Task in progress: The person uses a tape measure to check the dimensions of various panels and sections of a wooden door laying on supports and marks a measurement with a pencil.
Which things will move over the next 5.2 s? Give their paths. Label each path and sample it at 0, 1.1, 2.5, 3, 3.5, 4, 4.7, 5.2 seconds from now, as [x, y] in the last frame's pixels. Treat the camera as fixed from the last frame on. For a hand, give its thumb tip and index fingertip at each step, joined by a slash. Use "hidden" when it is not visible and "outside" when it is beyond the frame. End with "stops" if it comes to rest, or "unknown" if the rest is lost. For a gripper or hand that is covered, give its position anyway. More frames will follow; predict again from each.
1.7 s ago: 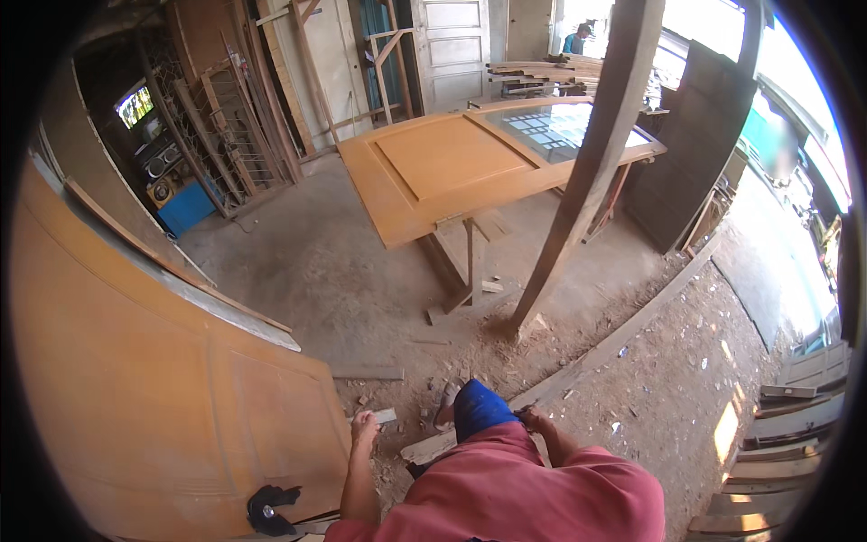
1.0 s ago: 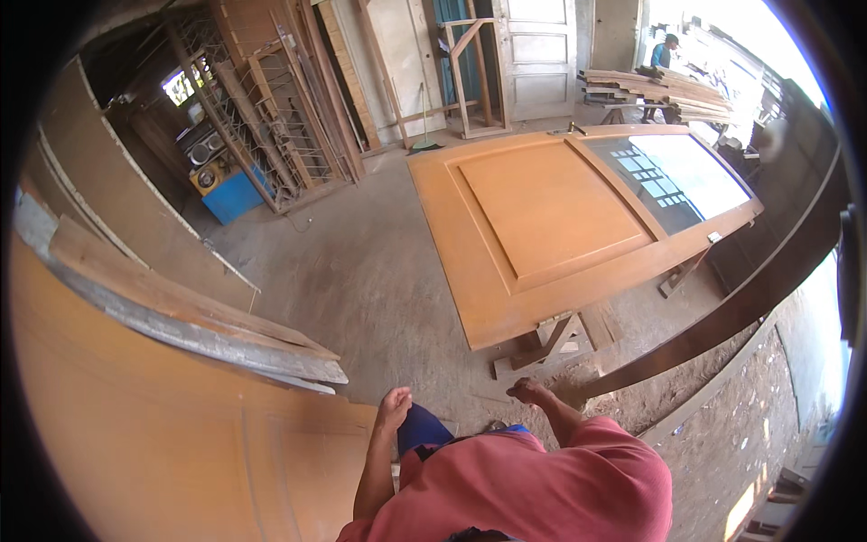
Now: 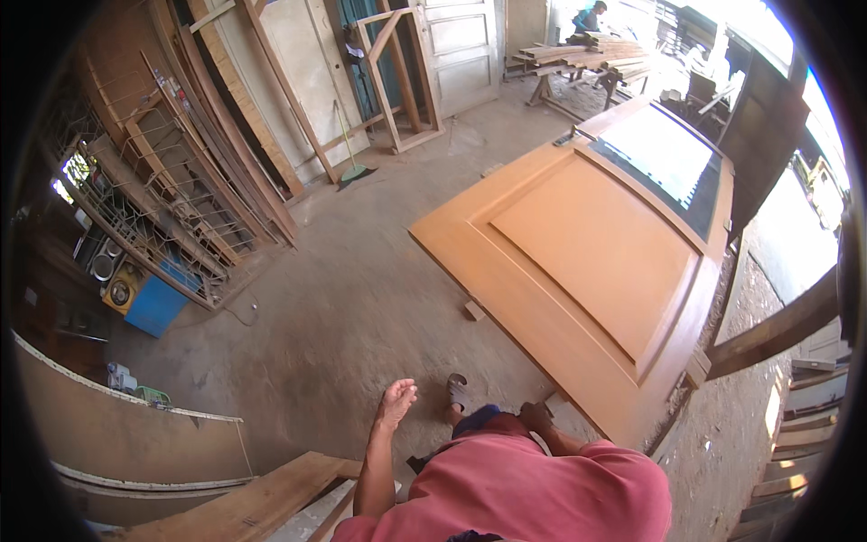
yellow tape measure: hidden [343, 265] [459, 205] [475, 248] [490, 236] [500, 233] [472, 256] [473, 252]
dark pencil: hidden hidden [465, 207] [480, 253] [490, 247] [500, 242] [468, 268] [470, 271]
left hand: [412, 387]/[412, 383] [340, 263]/[342, 266] [497, 145]/[492, 155] [531, 173]/[541, 166] [560, 196]/[575, 193] [573, 194]/[578, 196] stops
right hand: [510, 416]/[525, 415] [335, 266]/[347, 256] [453, 195]/[464, 205] [477, 240]/[482, 251] [492, 241]/[495, 252] [500, 228]/[503, 240] [465, 255]/[478, 262] [468, 258]/[479, 265]

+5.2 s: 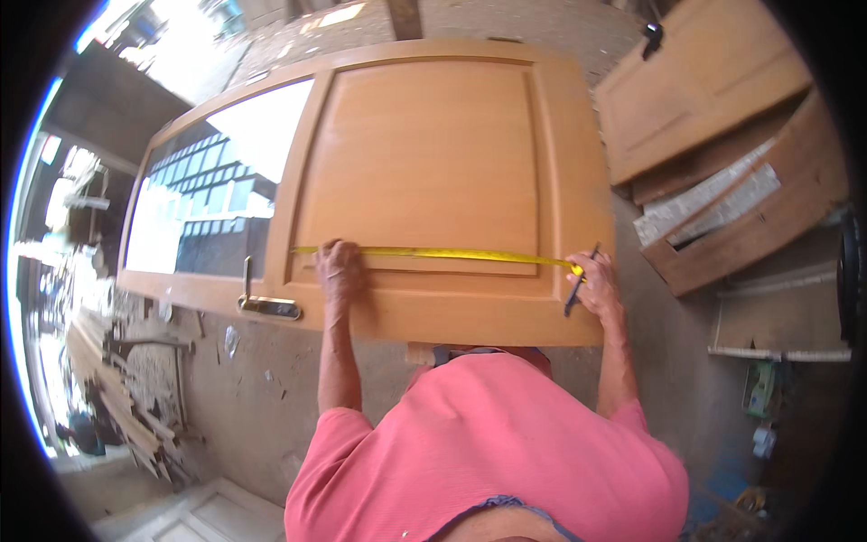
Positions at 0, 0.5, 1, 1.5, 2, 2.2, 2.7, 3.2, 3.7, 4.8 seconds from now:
yellow tape measure: [577, 271] [579, 269] [581, 271] [577, 270] [579, 270] [580, 274] [570, 289] [567, 289] [558, 287] [587, 290]
dark pencil: [589, 260] [598, 257] [596, 259] [591, 259] [593, 259] [595, 261] [585, 275] [581, 274] [573, 273] [600, 277]
left hand: [354, 250]/[353, 247] [363, 247]/[359, 240] [359, 244]/[356, 240] [353, 246]/[349, 242] [356, 245]/[353, 242] [357, 246]/[355, 242] [348, 264]/[348, 262] [344, 264]/[343, 261] [332, 270]/[334, 267] [332, 267]/[333, 263]
right hand: [573, 279]/[572, 261] [582, 275]/[582, 260] [578, 278]/[578, 265] [575, 277]/[573, 264] [576, 277]/[575, 264] [580, 280]/[578, 267] [571, 294]/[569, 282] [566, 293]/[565, 283] [557, 297]/[558, 278] [583, 298]/[582, 279]

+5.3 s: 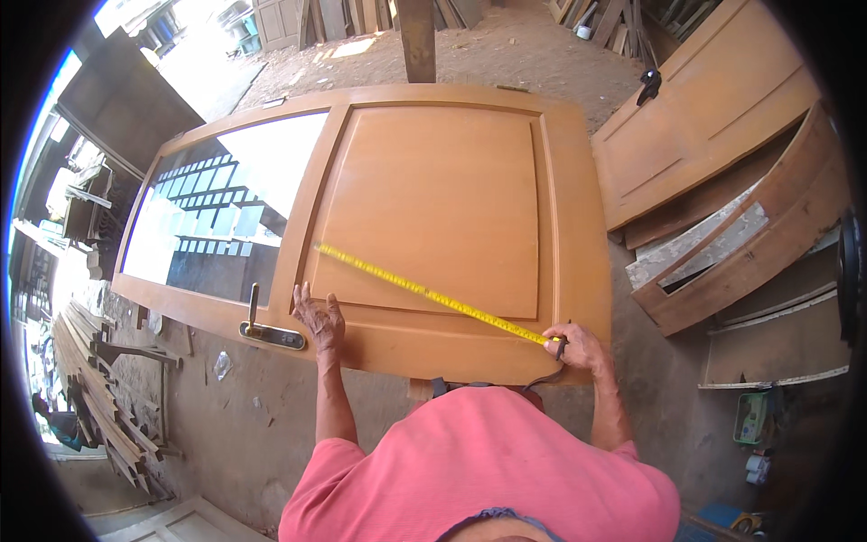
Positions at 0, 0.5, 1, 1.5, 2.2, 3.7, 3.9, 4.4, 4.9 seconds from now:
yellow tape measure: [555, 344] [586, 258] [584, 315] [581, 404] [580, 403] [580, 395] [581, 394] [577, 391] [576, 407]
dark pencil: [566, 329] [595, 238] [595, 297] [597, 402] [597, 401] [596, 393] [598, 391] [588, 392] [582, 413]
left hand: [328, 296]/[313, 285] [349, 299]/[333, 286] [343, 301]/[330, 287] [335, 301]/[326, 288] [332, 301]/[324, 288] [331, 302]/[323, 290] [333, 303]/[324, 290] [388, 293]/[375, 271] [476, 312]/[473, 260]
right hand: [549, 342]/[549, 336] [588, 231]/[587, 247] [590, 289]/[587, 301] [571, 400]/[583, 400] [569, 400]/[582, 399] [569, 392]/[582, 393] [569, 391]/[583, 394] [566, 388]/[581, 390] [566, 404]/[583, 397]

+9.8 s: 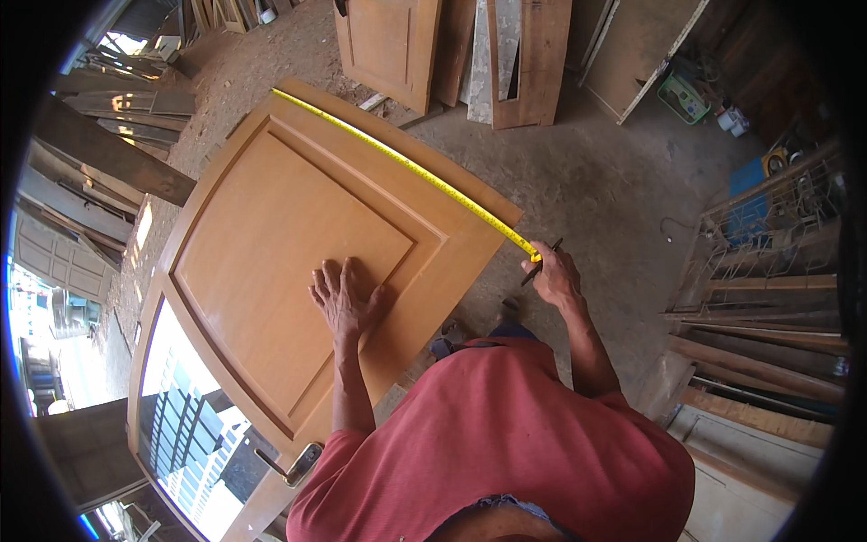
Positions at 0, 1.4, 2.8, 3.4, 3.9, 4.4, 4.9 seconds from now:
yellow tape measure: [535, 257] [535, 257] [489, 359] [383, 420] [356, 420] [355, 419] [349, 417]
right hand: [527, 263]/[536, 245] [526, 263]/[535, 244] [472, 348]/[469, 341] [369, 418]/[380, 411] [339, 418]/[353, 412] [340, 417]/[353, 412] [332, 414]/[347, 410]

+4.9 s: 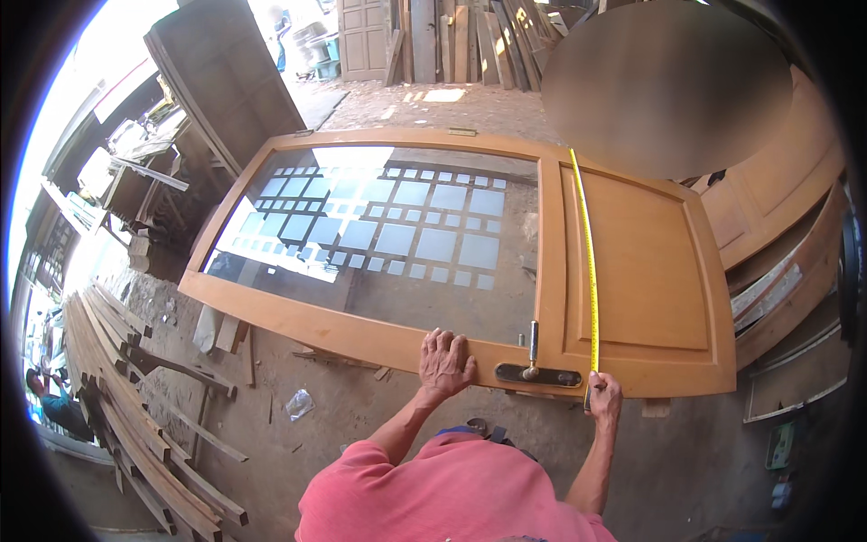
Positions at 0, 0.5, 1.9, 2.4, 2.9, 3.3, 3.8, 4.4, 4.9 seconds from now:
yellow tape measure: [593, 388] [600, 409] [584, 416] [585, 410] [553, 418] [510, 448] [496, 386] [477, 396] [458, 428]
left hand: [471, 361]/[462, 337] [470, 361]/[461, 337] [459, 357]/[454, 334] [461, 359]/[455, 334] [470, 359]/[463, 332] [471, 358]/[463, 333] [456, 379]/[472, 343] [441, 377]/[460, 353] [426, 398]/[448, 372]
right hand: [594, 373]/[592, 382] [595, 401]/[602, 401] [576, 412]/[585, 413] [579, 403]/[584, 402] [550, 408]/[550, 408] [505, 438]/[511, 434] [494, 377]/[500, 384] [471, 385]/[481, 390] [449, 422]/[461, 423]

